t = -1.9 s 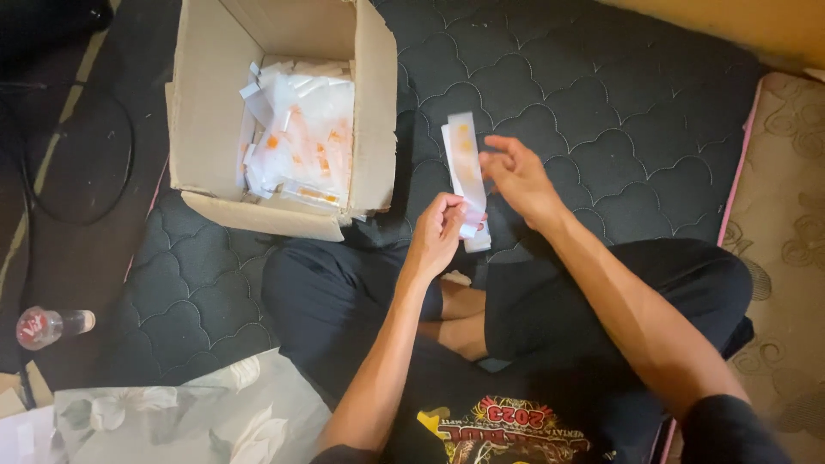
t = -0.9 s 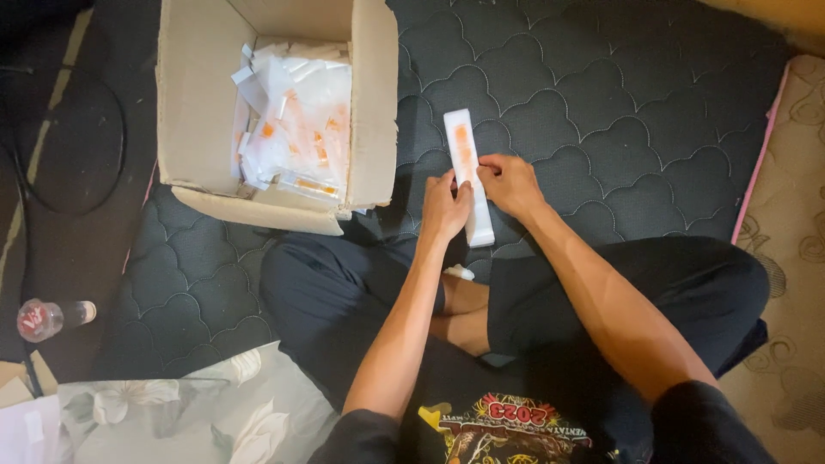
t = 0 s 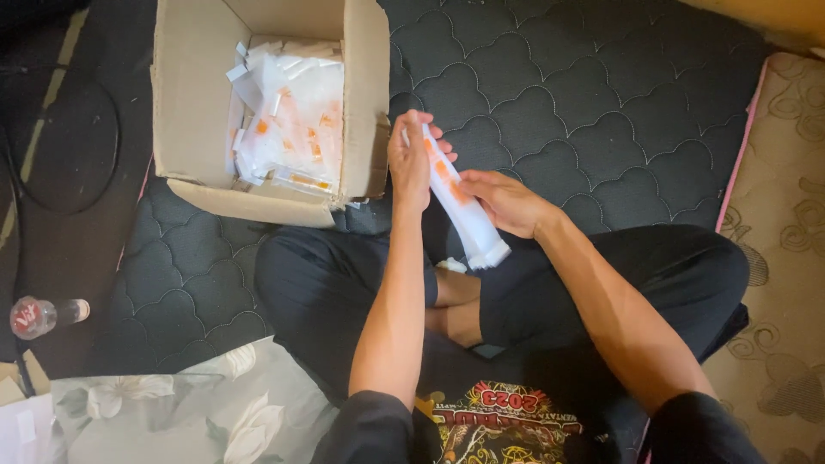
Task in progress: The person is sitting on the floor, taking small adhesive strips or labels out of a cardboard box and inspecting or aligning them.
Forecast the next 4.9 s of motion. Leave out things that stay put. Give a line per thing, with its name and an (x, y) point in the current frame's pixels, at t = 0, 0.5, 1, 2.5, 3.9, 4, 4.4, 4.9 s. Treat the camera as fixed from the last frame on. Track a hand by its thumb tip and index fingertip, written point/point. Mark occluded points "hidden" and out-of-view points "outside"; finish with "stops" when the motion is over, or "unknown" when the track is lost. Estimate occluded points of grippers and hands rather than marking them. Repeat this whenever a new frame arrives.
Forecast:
stack of white strips with orange print: (459, 200) (467, 163) (464, 152) (464, 166) stops
translucent strip with orange print: hidden hidden hidden hidden (311, 121) (310, 115) (380, 85) (441, 179)
left hand: (410, 113)/(432, 118) (466, 155)/(450, 153) (466, 183)/(465, 175) (464, 169)/(447, 154) (339, 178)/(326, 175) (328, 166)/(326, 166) (394, 141)/(392, 127) (412, 145)/(418, 135)
right hand: (461, 187)/(449, 187) (477, 156)/(464, 159) (473, 150)/(464, 151) (478, 167)/(473, 155) (357, 188)/(357, 136) (354, 184)/(354, 133) (451, 147)/(429, 144) (481, 187)/(469, 192)

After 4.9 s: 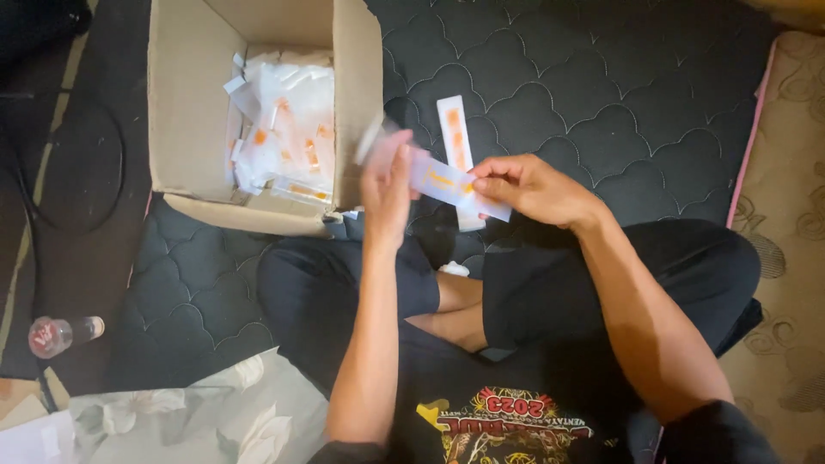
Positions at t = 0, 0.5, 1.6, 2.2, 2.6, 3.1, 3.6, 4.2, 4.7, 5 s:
translucent strip with orange print: (436, 178) (452, 157) (435, 153) (438, 155) (451, 162) (459, 166) (457, 165) (489, 177) (429, 170) (441, 169)
left hand: (403, 145)/(410, 135) (383, 171)/(385, 166) (367, 176)/(371, 171) (365, 173)/(371, 168) (450, 153)/(433, 116) (423, 179)/(430, 178) (405, 178)/(397, 164) (434, 173)/(434, 176) (363, 178)/(369, 178) (387, 192)/(385, 182)
right hand: (476, 183)/(465, 190) (548, 99)/(518, 102) (509, 127)/(505, 118) (525, 120)/(518, 111) (516, 132)/(508, 124) (534, 119)/(526, 111) (536, 116)/(528, 110) (436, 191)/(440, 197) (514, 131)/(500, 122) (529, 121)/(517, 111)

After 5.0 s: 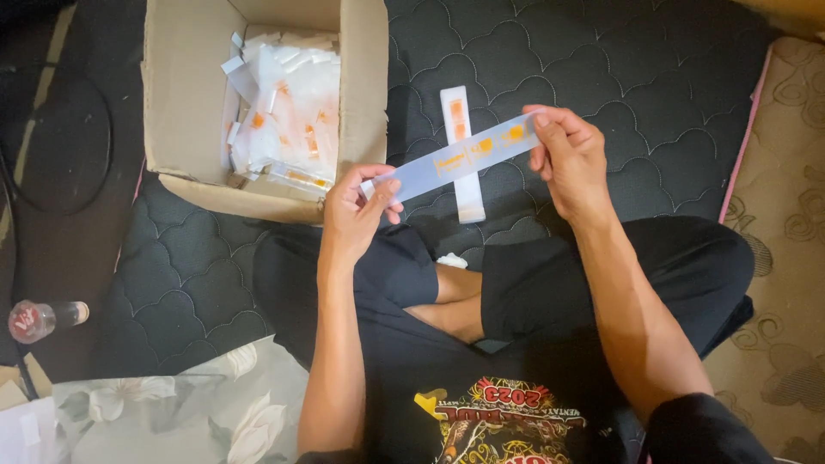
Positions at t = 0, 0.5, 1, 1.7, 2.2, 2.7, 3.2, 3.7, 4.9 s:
translucent strip with orange print: (450, 161) (478, 156) (479, 158) (487, 165) (488, 151) (478, 169) (476, 175) (471, 183) (443, 191)
left hand: (396, 182)/(394, 172) (412, 202)/(421, 184) (496, 163)/(496, 154) (442, 180)/(454, 170) (433, 176)/(443, 165) (432, 190)/(440, 180) (496, 160)/(500, 168) (456, 203)/(461, 201) (424, 172)/(436, 169)
right hand: (540, 116)/(528, 106) (546, 118)/(556, 90) (497, 156)/(496, 149) (568, 107)/(564, 104) (493, 152)/(492, 166) (547, 111)/(537, 117) (499, 145)/(491, 144) (527, 123)/(521, 123) (465, 192)/(457, 195)

